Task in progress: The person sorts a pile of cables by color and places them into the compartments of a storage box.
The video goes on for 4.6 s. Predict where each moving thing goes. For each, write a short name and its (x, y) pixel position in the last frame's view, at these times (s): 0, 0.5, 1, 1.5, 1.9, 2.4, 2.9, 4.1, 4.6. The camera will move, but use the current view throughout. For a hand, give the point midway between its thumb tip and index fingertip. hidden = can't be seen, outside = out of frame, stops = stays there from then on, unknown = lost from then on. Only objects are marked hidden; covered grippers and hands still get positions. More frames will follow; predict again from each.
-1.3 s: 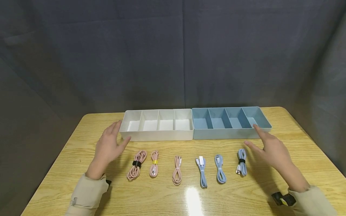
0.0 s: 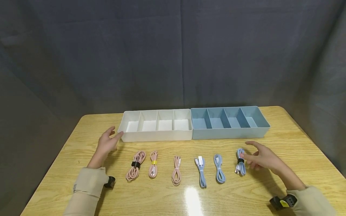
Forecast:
blue cable with black strap: (241, 162) (241, 162) (241, 162) (242, 161) (242, 158) (245, 155) (245, 152) (240, 140) (237, 134)
right hand: (239, 146) (236, 150) (235, 152) (236, 150) (237, 147) (240, 144) (241, 141) (235, 130) (233, 124)

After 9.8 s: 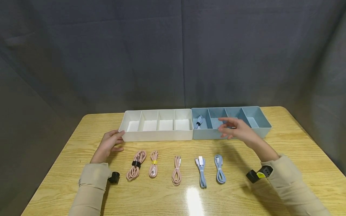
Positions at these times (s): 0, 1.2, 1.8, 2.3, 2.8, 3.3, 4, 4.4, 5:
right hand: (217, 123) (221, 137) (220, 143) (219, 149) (217, 153) (216, 156) stops

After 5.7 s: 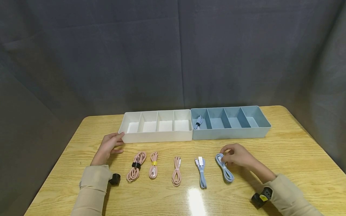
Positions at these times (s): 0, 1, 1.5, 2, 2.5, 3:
coiled blue cable: (224, 167) (224, 159) (225, 154) (224, 148) (223, 138) (223, 130)
right hand: (219, 155) (221, 146) (222, 142) (221, 135) (220, 127) (221, 120)

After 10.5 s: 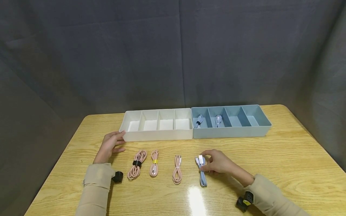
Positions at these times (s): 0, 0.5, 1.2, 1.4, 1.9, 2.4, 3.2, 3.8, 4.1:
blue cable with white plugs: (202, 170) (203, 172) (204, 169) (204, 167) (209, 161) (212, 154) (222, 141) (230, 130) (233, 125)
right hand: (199, 158) (199, 161) (199, 158) (200, 156) (206, 150) (210, 144) (219, 131) (228, 121) (231, 117)

